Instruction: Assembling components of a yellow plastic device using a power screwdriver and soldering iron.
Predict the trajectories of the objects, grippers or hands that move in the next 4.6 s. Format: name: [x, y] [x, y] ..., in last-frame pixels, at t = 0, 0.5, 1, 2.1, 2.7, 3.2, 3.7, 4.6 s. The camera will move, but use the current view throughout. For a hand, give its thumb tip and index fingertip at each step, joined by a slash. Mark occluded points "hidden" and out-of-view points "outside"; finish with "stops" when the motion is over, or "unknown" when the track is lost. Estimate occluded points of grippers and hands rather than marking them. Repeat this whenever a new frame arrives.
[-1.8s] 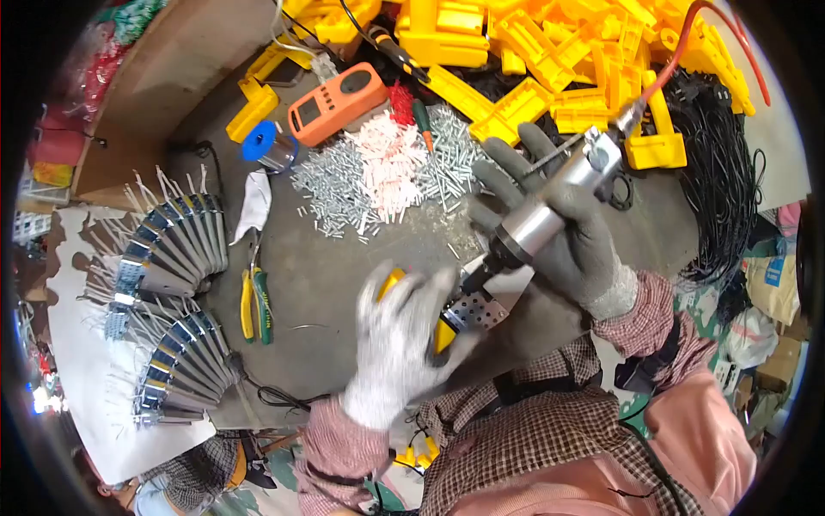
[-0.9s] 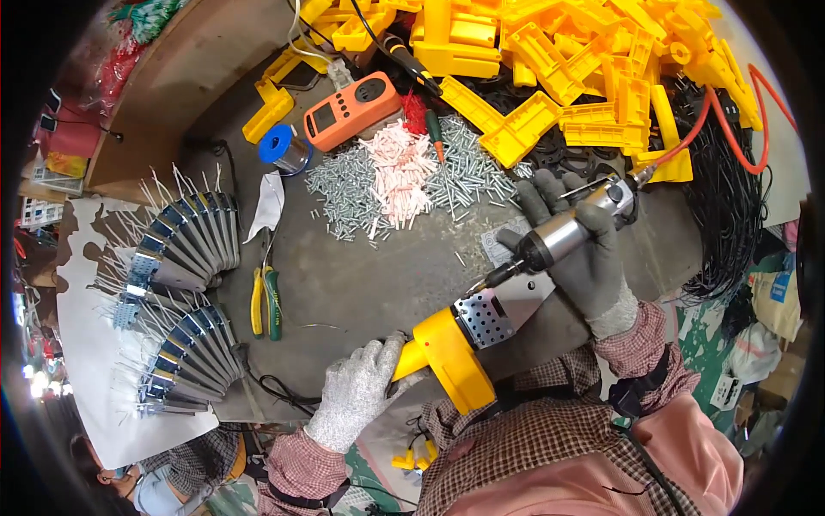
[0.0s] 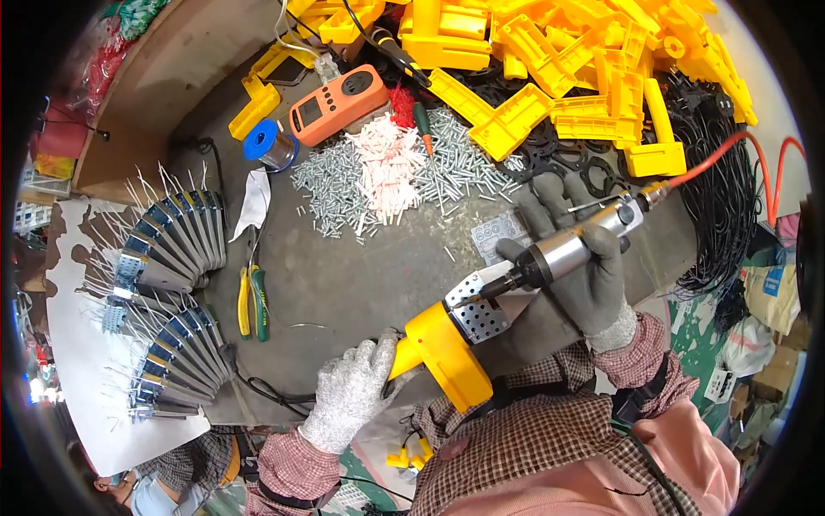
silver power screwdriver: [567, 249] [581, 263] [578, 255] [582, 256] [636, 198] stops
assembled yellow heating tool with cord: [438, 337] [434, 338] [432, 341] [435, 333] [451, 328] [484, 316] [348, 304] [348, 304]
white sheet of green stickers: [253, 203] [253, 203] [253, 203] [253, 203] [253, 203] [253, 203] [251, 200] [228, 236]
left hand: [405, 376]/[388, 334] [399, 376]/[384, 334] [404, 378]/[385, 332] [398, 373]/[384, 330] [431, 376]/[424, 345] [388, 150]/[407, 136] [275, 217]/[257, 202] [228, 256]/[224, 237]
right hand: [579, 215]/[552, 174] [597, 239]/[568, 200] [592, 237]/[562, 203] [594, 233]/[562, 203] [247, 350]/[232, 337] unknown

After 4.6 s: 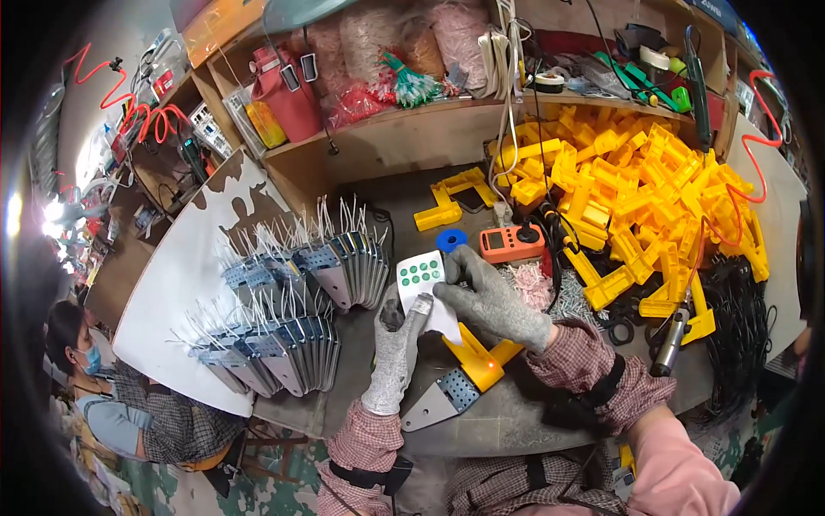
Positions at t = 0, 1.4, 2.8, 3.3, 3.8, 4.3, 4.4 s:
white sheet of green stickers: [424, 286] [411, 304] stops
metal heating plate with perforated base: hidden hidden hidden [551, 405] [568, 380] [557, 390] [556, 390]
black plastic ring gasket: [621, 333] [621, 333] [621, 333] [615, 324] [514, 393] [469, 396] [482, 401]
left hand: [424, 298]/[422, 285] [500, 389]/[497, 356] [308, 269]/[301, 251] [522, 410]/[528, 381] [542, 396]/[534, 359] [470, 391]/[470, 373] [480, 395]/[481, 377]
right hand: [442, 289]/[455, 279] [527, 236]/[515, 224] [472, 387]/[467, 363] [606, 332]/[611, 329] [556, 414]/[551, 400] [513, 412]/[506, 395] [515, 415]/[504, 398]

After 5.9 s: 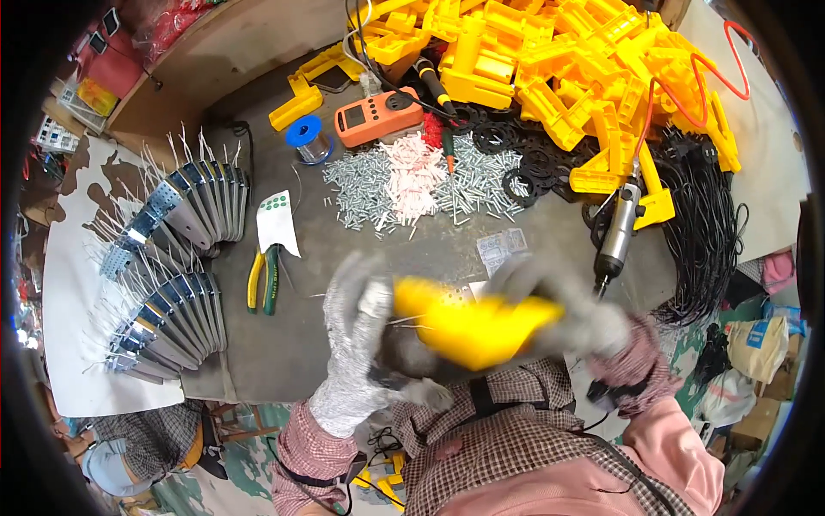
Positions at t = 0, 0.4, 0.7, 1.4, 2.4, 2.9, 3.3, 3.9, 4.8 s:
silver power screwdriver: [619, 230] [619, 230] [619, 230] [619, 230] [619, 230] [619, 230] [619, 230] [619, 230] [548, 251]
metal heating plate with perforated base: [476, 294] [459, 309] [461, 306] [454, 320] [466, 306] [458, 301] [475, 298] stops
yellow plastic housing half: [474, 325] [403, 333] [402, 342] [405, 355] [413, 355] [414, 357] [426, 359] stops
left hand: [438, 363]/[406, 290] [410, 333]/[374, 305] [428, 390]/[419, 314] [422, 391]/[440, 328] [425, 394]/[444, 331] [436, 401]/[435, 313] [443, 404]/[443, 321] [446, 403]/[458, 329] [446, 402]/[460, 331]
right hand: [525, 345]/[505, 292] [473, 336]/[447, 289] [432, 238]/[423, 226] [436, 317]/[432, 306] [509, 225]/[505, 214] [460, 343]/[454, 331] [457, 356]/[456, 345] [574, 262]/[601, 230] [567, 219]/[554, 204]

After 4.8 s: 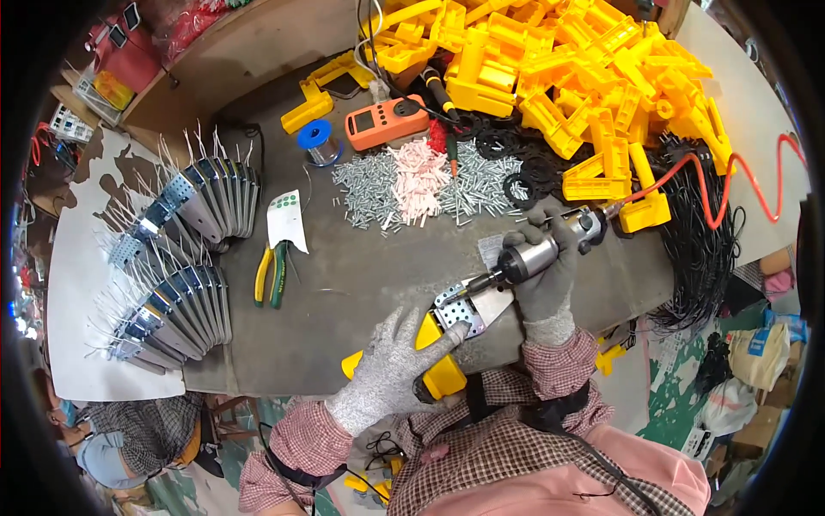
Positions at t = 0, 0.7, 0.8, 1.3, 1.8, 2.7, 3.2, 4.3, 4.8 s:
silver power screwdriver: [544, 250] [549, 260] [551, 262] [547, 268] [605, 228] [607, 205] stops
metal heating plate with perforated base: [474, 302] [469, 300] [469, 299] [470, 295] [453, 260] [427, 309] stops
yellow plastic housing half: [429, 353] [429, 355] [431, 354] [434, 355] [455, 371] [480, 295] stops
black power cord with plug: hidden hidden hidden hidden hidden hidden [750, 201] [571, 165] [564, 157]
left hand: [444, 399]/[459, 329] [446, 402]/[454, 330] [448, 401]/[451, 326] [455, 396]/[441, 315] [469, 306]/[429, 297] [399, 230]/[390, 218] [473, 242]/[465, 233] [467, 227]/[476, 223] [419, 279]/[426, 263]
right hand: [562, 220]/[550, 206] [567, 232]/[564, 215] [569, 234]/[564, 216] [560, 239]/[549, 221] [594, 206]/[599, 200] [564, 254]/[552, 228] [747, 208]/[756, 189] [628, 227]/[614, 209] [617, 286]/[619, 271]

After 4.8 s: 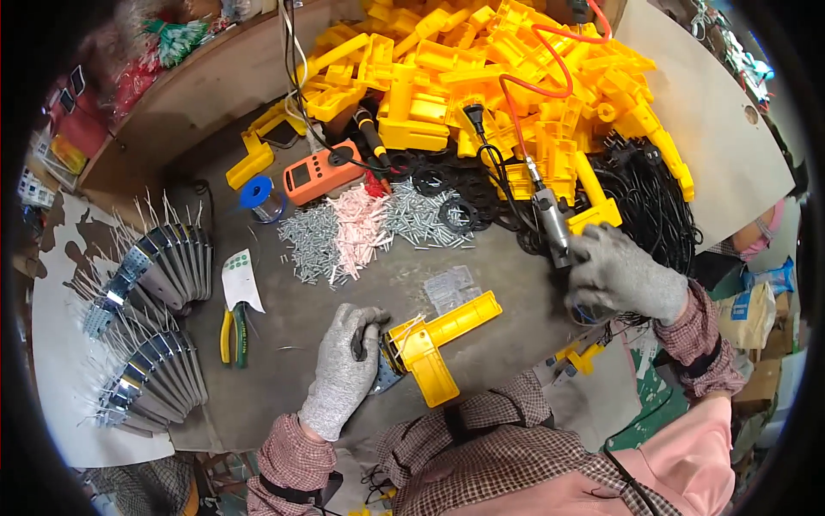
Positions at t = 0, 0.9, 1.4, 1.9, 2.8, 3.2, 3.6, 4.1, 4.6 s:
black power cord with plug: [503, 183] [494, 176] [489, 170] [489, 169] [495, 173] stops
small white insulating sleeve: hidden [375, 267] [397, 280] [405, 278] [396, 273] [398, 261] [400, 250] [408, 290] [409, 296]
left hand: [373, 326]/[377, 310] [370, 270]/[369, 245] [382, 282]/[379, 257] [384, 281]/[386, 256] [400, 277]/[377, 249] [412, 274]/[403, 263] [376, 244]/[368, 237] [366, 270]/[367, 257] [377, 273]/[374, 265]
right hand: [573, 303]/[574, 288] [413, 259]/[412, 253] [428, 278]/[436, 259] [421, 282]/[433, 262] [418, 255]/[420, 252] [414, 261]/[404, 243] [418, 247]/[409, 239] [414, 269]/[412, 274] [414, 277]/[414, 275]

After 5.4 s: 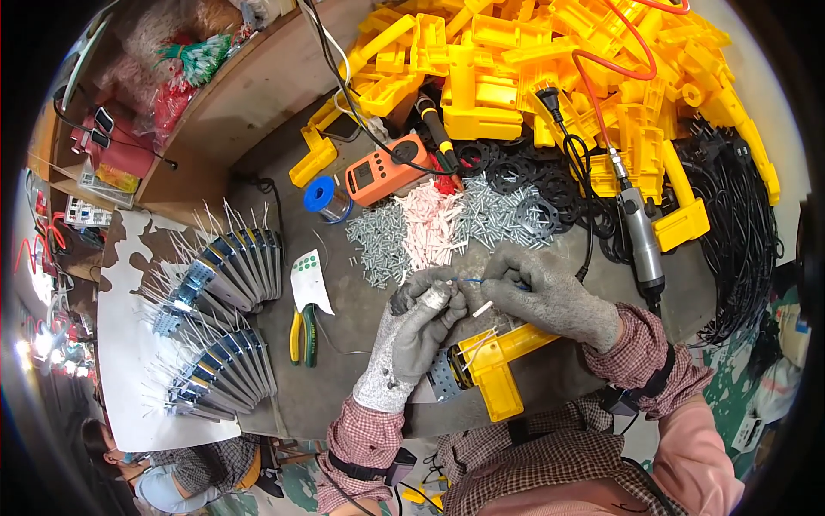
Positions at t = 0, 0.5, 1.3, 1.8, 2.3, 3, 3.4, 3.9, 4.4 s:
small white insulating sleeve: [449, 283] [452, 279] [454, 283] [446, 297] [477, 287] hidden hidden hidden hidden
left hand: [434, 289]/[441, 270] [440, 287]/[445, 268] [453, 293]/[447, 277] [465, 299]/[461, 286] [474, 290]/[465, 282] [310, 380]/[307, 386] [441, 186]/[421, 183] [450, 187]/[432, 179] [451, 261]/[440, 236]
right hand: [488, 293]/[486, 283] [484, 302]/[481, 288] [487, 290]/[478, 277] [495, 288]/[473, 270] [497, 296]/[476, 273] [510, 252]/[503, 237] [481, 255]/[483, 245] [486, 231]/[488, 275] [489, 257]/[474, 266]

